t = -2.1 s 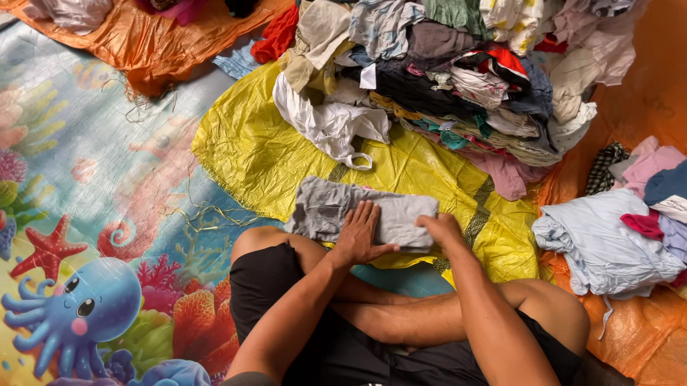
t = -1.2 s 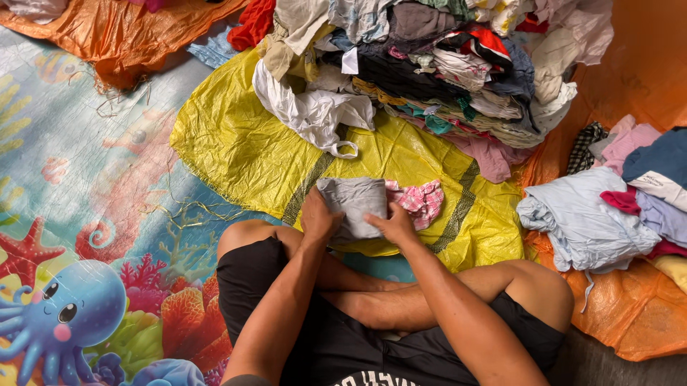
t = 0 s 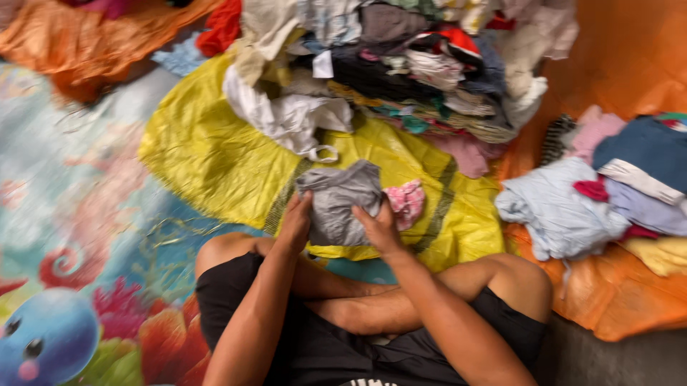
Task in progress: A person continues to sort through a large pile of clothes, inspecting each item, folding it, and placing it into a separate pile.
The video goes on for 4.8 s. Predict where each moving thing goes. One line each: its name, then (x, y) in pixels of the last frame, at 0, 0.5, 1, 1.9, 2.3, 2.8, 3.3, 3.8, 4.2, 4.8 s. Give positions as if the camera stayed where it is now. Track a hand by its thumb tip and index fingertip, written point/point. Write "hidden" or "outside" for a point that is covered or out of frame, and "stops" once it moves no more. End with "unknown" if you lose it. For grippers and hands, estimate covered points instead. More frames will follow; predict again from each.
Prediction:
gray garment: (341, 203) (363, 196) (445, 209) outside outside stops
pink checkered shorts: (405, 203) (405, 203) (405, 203) (405, 203) (405, 203) (397, 203) (419, 198) (425, 188) (418, 172) (449, 202)
left hand: (308, 189)/(316, 189) (316, 189)/(325, 190) (394, 201)/(398, 203) (468, 205)/(466, 199) (372, 212)/(369, 190) (373, 206)/(365, 180) (396, 178)/(395, 174) (367, 145)/(372, 147) (349, 146)/(352, 147) (428, 229)/(401, 165)
right hand: (353, 208)/(366, 190) (370, 194)/(380, 174) (426, 204)/(434, 202) (576, 177)/(620, 181) (442, 165)/(441, 162) (410, 189)/(411, 171) (402, 180)/(405, 179) (433, 180)/(447, 190) (469, 152)/(461, 149) (437, 180)/(419, 173)

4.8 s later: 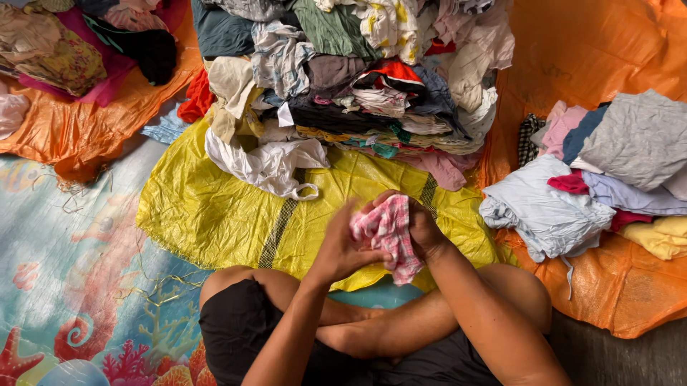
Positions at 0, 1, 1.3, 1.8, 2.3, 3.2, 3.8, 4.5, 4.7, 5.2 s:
pink checkered shorts: (389, 234) (357, 217) (347, 231) (342, 216) (347, 216) (351, 234) (360, 231) (357, 197) (334, 197) (319, 226)
left hand: (392, 258)/(360, 198) (294, 204)/(298, 196) (360, 236)/(377, 220) (283, 196)/(285, 188) (294, 266)/(294, 259) (342, 216)/(347, 211) (339, 215)/(336, 211) (348, 204)/(353, 191) (292, 210)/(292, 189) (258, 230)/(256, 229)
right hand: (391, 209)/(374, 205) (431, 172)/(434, 169) (382, 234)/(372, 179) (402, 177)/(405, 182) (404, 228)/(402, 224) (367, 225)/(378, 230) (379, 205)/(371, 210) (380, 224)/(384, 180) (386, 205)/(376, 196) (370, 249)/(367, 233)

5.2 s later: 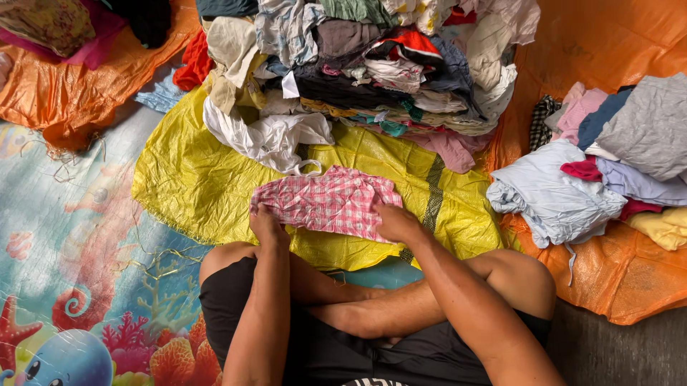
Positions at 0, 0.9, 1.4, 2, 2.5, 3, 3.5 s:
pink checkered shorts: (325, 204) (355, 202) (358, 201) (349, 204) (409, 208) (596, 51) (581, 63)
left hand: (261, 205)/(259, 204) (326, 195)/(321, 175) (344, 206)/(340, 200) (340, 213)/(354, 186) (398, 211)/(401, 196) (552, 52)/(517, 49) (420, 219)/(420, 209)
right hand: (378, 229)/(374, 212) (393, 198)/(397, 185) (386, 206)/(377, 197) (374, 184)/(391, 175) (445, 192)/(438, 179) (612, 112)/(617, 120) (463, 132)/(470, 124)

